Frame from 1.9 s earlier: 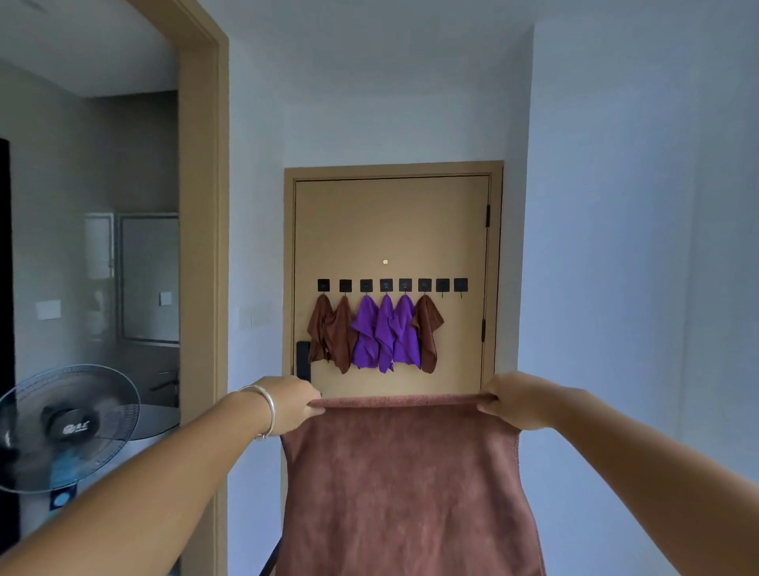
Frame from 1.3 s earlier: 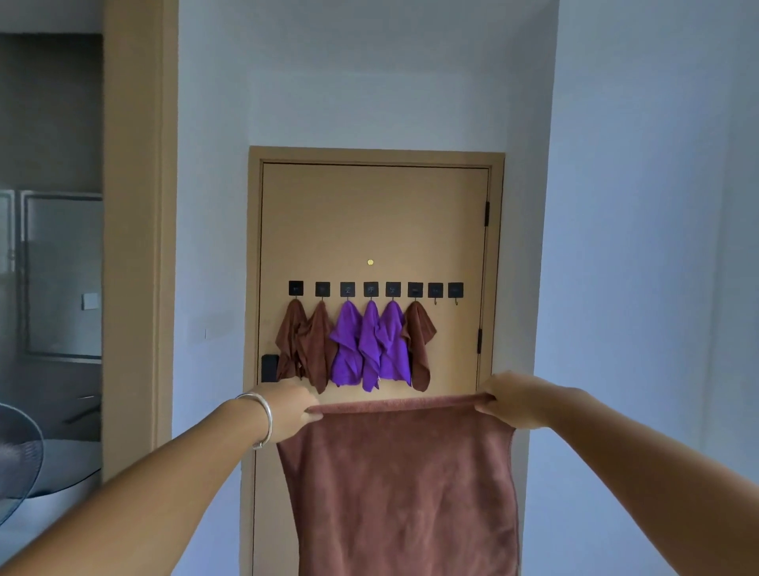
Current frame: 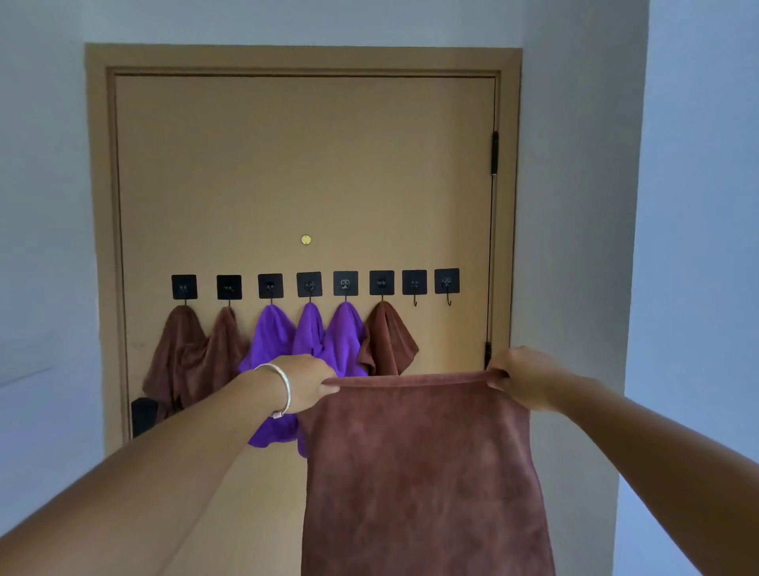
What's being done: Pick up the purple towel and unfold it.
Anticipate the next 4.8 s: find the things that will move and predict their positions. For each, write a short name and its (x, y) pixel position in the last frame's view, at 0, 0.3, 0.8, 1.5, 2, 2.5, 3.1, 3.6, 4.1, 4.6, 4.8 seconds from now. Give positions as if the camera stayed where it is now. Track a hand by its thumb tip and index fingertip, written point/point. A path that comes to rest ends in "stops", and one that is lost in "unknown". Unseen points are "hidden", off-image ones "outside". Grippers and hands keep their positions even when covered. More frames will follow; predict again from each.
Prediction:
brown towel: (425, 477) (407, 403) (420, 355) (422, 345) (428, 370) (411, 352) (401, 333) hidden hidden hidden hidden
left hand: (339, 384)/(319, 397) (348, 335)/(336, 348) (378, 312)/(385, 306) (396, 314)/(399, 308) (412, 340)/(414, 340) (422, 298)/(424, 300) (519, 323)/(542, 294) outside unknown
right hand: (490, 376)/(491, 390) (466, 332)/(465, 336) (476, 301)/(462, 296) (439, 310)/(432, 295) (429, 340)/(427, 346) (476, 329)/(468, 318) (605, 385)/(584, 368) unknown

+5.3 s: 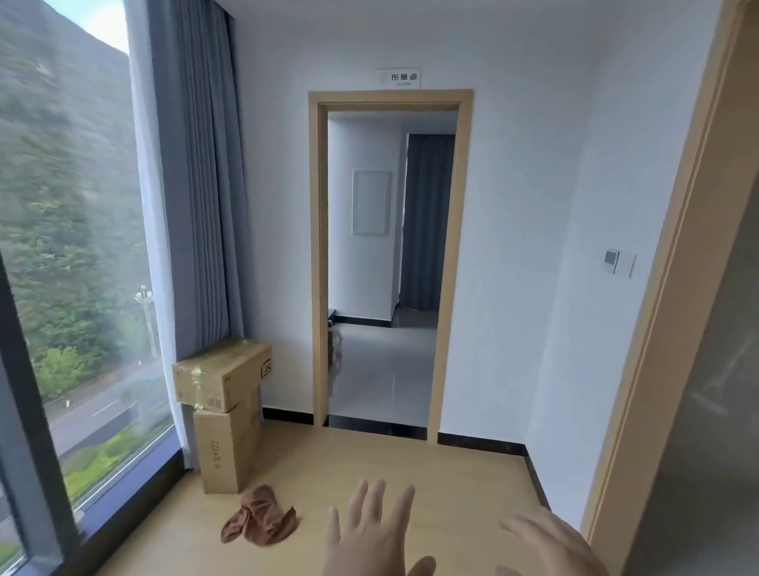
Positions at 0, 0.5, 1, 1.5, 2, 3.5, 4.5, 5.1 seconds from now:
left hand: (441, 549)/(412, 472) (435, 474)/(419, 416) (479, 379)/(467, 346) (494, 353)/(483, 329) (464, 323)/(456, 307) (396, 303)/(385, 295) (285, 356)/(267, 358) (290, 426)/(275, 436)
right hand: outside/(476, 536) (474, 471)/(472, 416) (516, 385)/(516, 365) (521, 359)/(519, 347) (488, 322)/(487, 314) (407, 300)/(402, 297) (295, 346)/(279, 344) (282, 404)/(266, 413)

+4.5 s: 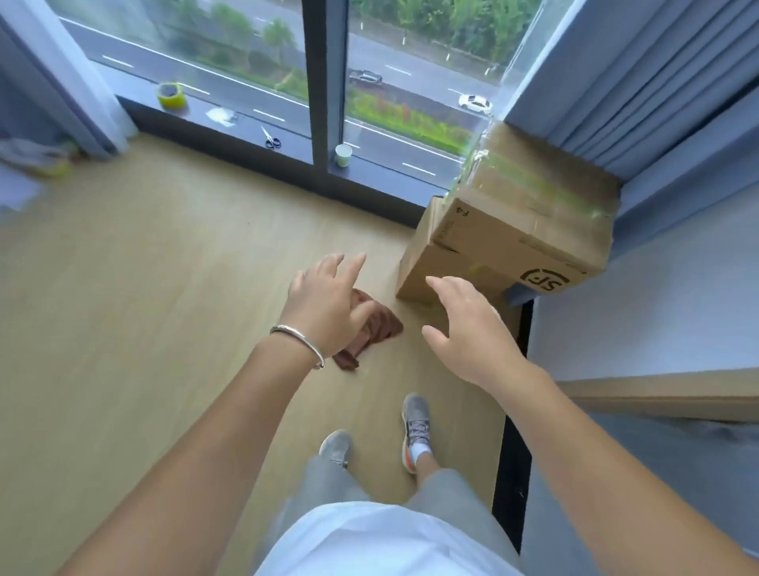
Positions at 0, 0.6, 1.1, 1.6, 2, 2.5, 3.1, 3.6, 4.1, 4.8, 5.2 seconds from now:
brown towel: (372, 327) (372, 327) (372, 327) (364, 320) (346, 330) (261, 296) (181, 364) (225, 350) (225, 350) (259, 388) (273, 419)
left hand: (372, 298)/(359, 249) (356, 346)/(342, 323) (355, 365)/(344, 345) (340, 372)/(343, 369) (316, 345)/(320, 336) (168, 310)/(170, 306) (210, 362)/(207, 353) (268, 435)/(260, 422) (262, 398)/(253, 387) (299, 452)/(301, 448) (264, 443)/(257, 451)
right hand: (425, 323)/(430, 273) (402, 323)/(386, 298) (365, 344)/(352, 331) (353, 343)/(345, 344) (344, 328)/(343, 326) (251, 270)/(249, 269) (224, 308)/(213, 313) (296, 367)/(273, 358) (299, 353)/(279, 345) (334, 376)/(333, 381) (289, 360)/(290, 367)

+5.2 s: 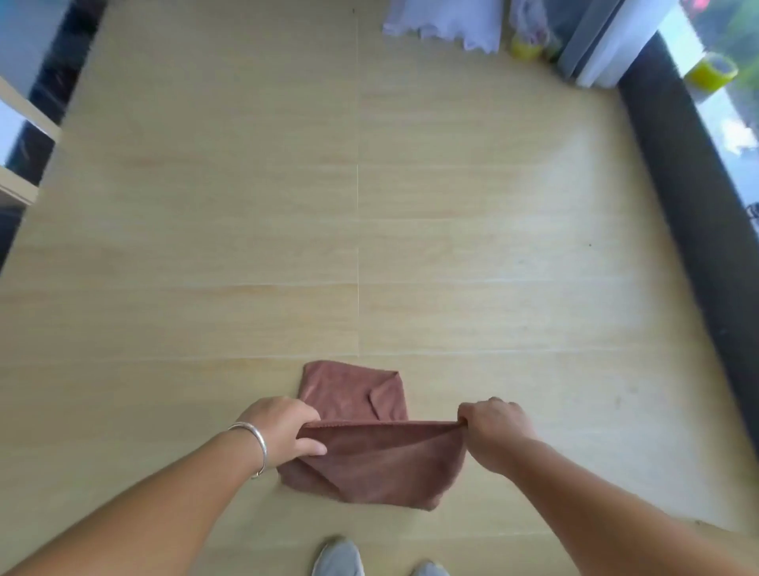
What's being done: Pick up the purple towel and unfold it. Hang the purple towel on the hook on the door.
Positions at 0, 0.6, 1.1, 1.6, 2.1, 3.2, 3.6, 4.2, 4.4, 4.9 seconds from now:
brown towel: (368, 439) (324, 113) (350, 281) (365, 423) (371, 424) (375, 431) (374, 419) (364, 332) (340, 190) hidden
left hand: (324, 444)/(308, 434) outside (210, 358)/(241, 343) (267, 512)/(272, 516) (305, 374)/(305, 364) (320, 500)/(337, 485) (303, 460)/(320, 446) (187, 290)/(196, 295) outside unknown
right hand: (477, 424)/(463, 426) outside (497, 352)/(475, 349) (467, 507)/(460, 510) (439, 375)/(438, 369) (426, 507)/(416, 486) (447, 459)/(434, 438) (572, 295)/(519, 291) outside/(671, 16) unknown

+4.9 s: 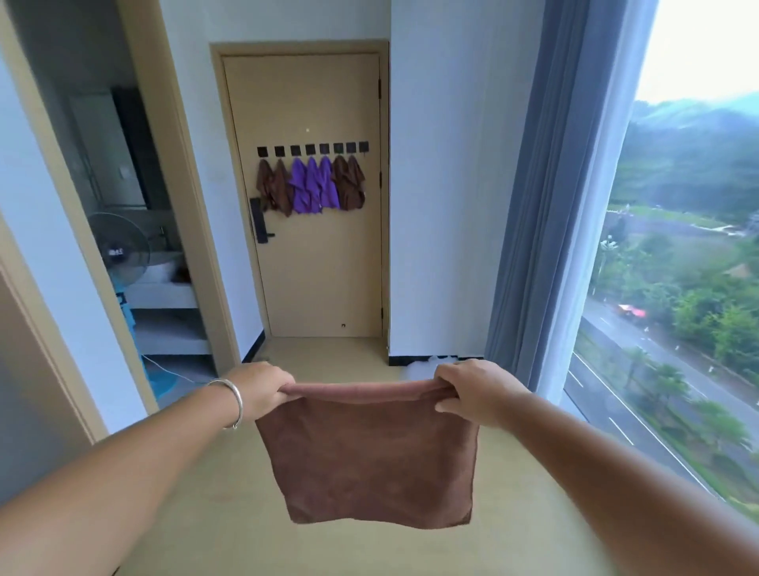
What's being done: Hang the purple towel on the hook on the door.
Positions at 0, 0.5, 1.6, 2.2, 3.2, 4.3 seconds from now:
brown towel: (374, 454) (405, 435) (304, 252) (328, 237) (317, 200) (327, 187)
left hand: (298, 388)/(278, 402) (291, 300)/(279, 323) (265, 230)/(267, 241) (279, 229)/(280, 235) (290, 202)/(291, 204) (308, 184)/(308, 186)
right hand: (432, 401)/(443, 389) (488, 323)/(489, 326) (398, 229)/(390, 229) (379, 222)/(376, 230) (360, 196)/(359, 203) (358, 187)/(356, 192)

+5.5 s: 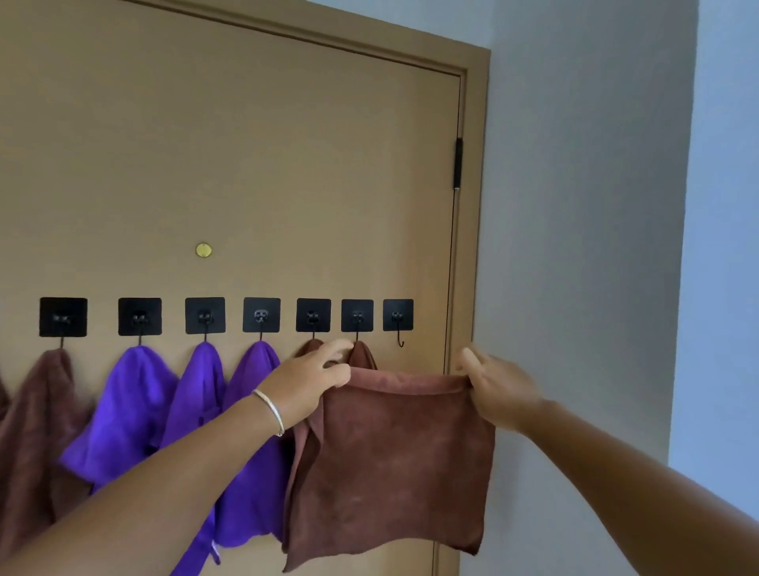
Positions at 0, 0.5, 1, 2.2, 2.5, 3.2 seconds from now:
brown towel: (362, 355) hidden hidden (387, 447) (358, 434) (358, 434)
brown towel: (391, 461) (409, 421) (397, 419) (414, 428) stops
left hand: (335, 395)/(364, 382) (351, 341)/(382, 328) (378, 355)/(379, 346) (389, 425)/(382, 392) (320, 412)/(329, 408) (226, 462)/(248, 431)
right hand: (474, 376)/(461, 374) (429, 348)/(436, 347) (424, 368)/(424, 342) (390, 392)/(374, 380) (364, 410)/(350, 396) (302, 439)/(302, 419)

